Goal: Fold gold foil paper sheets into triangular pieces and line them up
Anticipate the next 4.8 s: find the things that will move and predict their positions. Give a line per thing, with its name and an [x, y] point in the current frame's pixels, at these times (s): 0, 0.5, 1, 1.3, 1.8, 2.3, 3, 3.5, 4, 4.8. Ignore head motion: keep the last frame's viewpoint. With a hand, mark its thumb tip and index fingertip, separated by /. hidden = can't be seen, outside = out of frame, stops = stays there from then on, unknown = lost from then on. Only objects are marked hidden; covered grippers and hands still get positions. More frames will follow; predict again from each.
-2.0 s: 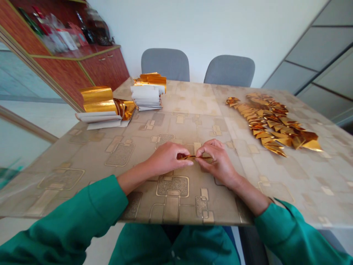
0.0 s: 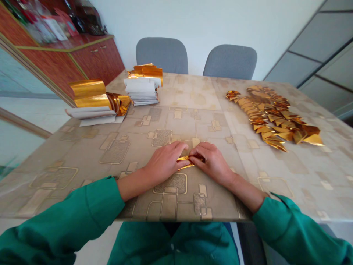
folded gold foil paper piece: [185, 161] [188, 164] [193, 160] [187, 162] [186, 162] [188, 162] [191, 153] [192, 151] [188, 143] [187, 147]
left hand: [189, 160]/[185, 155] [181, 166]/[185, 163] [182, 165]/[185, 162] [182, 166]/[184, 162] [173, 175]/[184, 171] [186, 163]/[182, 159] [188, 158]/[190, 156] [190, 149]/[188, 154] [190, 148]/[192, 150] [184, 144]/[183, 146]
right hand: [190, 158]/[191, 160] [192, 161]/[191, 161] [206, 155]/[201, 154] [191, 161]/[190, 162] [194, 162]/[194, 162] [194, 157]/[192, 155] [196, 153]/[195, 155] [196, 153]/[193, 153] [200, 151]/[195, 151] [196, 157]/[188, 150]

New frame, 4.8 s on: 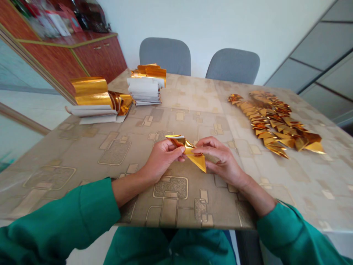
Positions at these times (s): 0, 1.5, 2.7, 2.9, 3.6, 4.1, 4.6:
left hand: [187, 148]/[185, 149] [194, 155]/[194, 155] [191, 149]/[190, 148] stops
right hand: [198, 161]/[190, 154] [191, 156]/[198, 159] [193, 154]/[198, 152] [193, 155]/[198, 156] [197, 150]/[200, 161] [190, 156]/[197, 161] [190, 158]/[194, 162]

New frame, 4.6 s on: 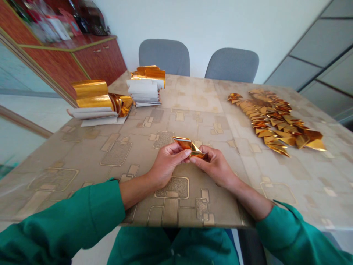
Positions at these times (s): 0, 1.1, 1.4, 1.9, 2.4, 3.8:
folded gold foil paper piece: [190, 147] [196, 147] [195, 149] [185, 138] [191, 147] [192, 148]
left hand: [193, 151]/[192, 149] [194, 155]/[198, 152] [192, 157]/[195, 156] [182, 140]/[181, 143] [190, 148]/[183, 149] [189, 148]/[183, 151]
right hand: [190, 158]/[194, 162] [197, 150]/[202, 159] [196, 153]/[201, 162] [201, 146]/[200, 152] [196, 149]/[198, 155] [202, 149]/[198, 140]

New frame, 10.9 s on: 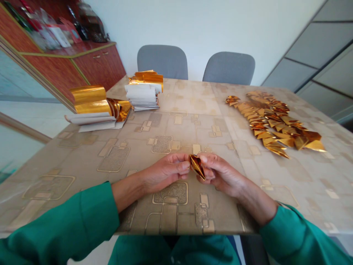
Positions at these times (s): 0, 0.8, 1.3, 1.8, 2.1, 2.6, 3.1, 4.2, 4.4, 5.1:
folded gold foil paper piece: [197, 166] [195, 167] [194, 165] [194, 164] [194, 163] [193, 161] [193, 163] [195, 172] [195, 171] [197, 174]
left hand: [193, 165]/[194, 167] [191, 163]/[187, 165] [191, 162]/[194, 154] [193, 162]/[196, 151] [192, 162]/[196, 148] [191, 160]/[194, 148] [191, 161]/[194, 152] [195, 168]/[191, 163] [195, 168]/[191, 163] [194, 169]/[189, 166]
right hand: [201, 157]/[206, 170] [198, 161]/[203, 168] [200, 159]/[200, 169] [196, 159]/[196, 161] [196, 163]/[198, 158] [199, 159]/[197, 161] [197, 161]/[196, 160] [197, 169]/[197, 168] [196, 169]/[197, 166] [199, 174]/[200, 168]

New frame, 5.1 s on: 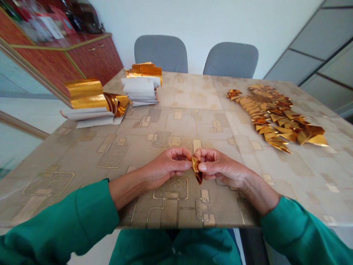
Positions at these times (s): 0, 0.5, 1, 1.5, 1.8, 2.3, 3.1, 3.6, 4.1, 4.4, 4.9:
folded gold foil paper piece: [197, 169] [194, 166] [194, 164] [194, 155] [195, 158] [196, 161] [193, 154] [193, 163] stops
left hand: [195, 165]/[189, 162] [194, 158]/[190, 151] [191, 158]/[191, 152] [190, 158]/[192, 152] [191, 160]/[192, 156] [191, 162]/[192, 157] [190, 157]/[191, 150] [193, 159]/[192, 157] [192, 156]/[191, 154] [194, 159]/[190, 157] [195, 159]/[189, 155]
right hand: [199, 169]/[200, 163] [199, 162]/[199, 159] [199, 162]/[199, 158] [200, 158]/[196, 156] [198, 160]/[198, 156] [200, 157]/[200, 159] [197, 156]/[197, 156] [197, 160]/[195, 161] [198, 159]/[199, 161] stops

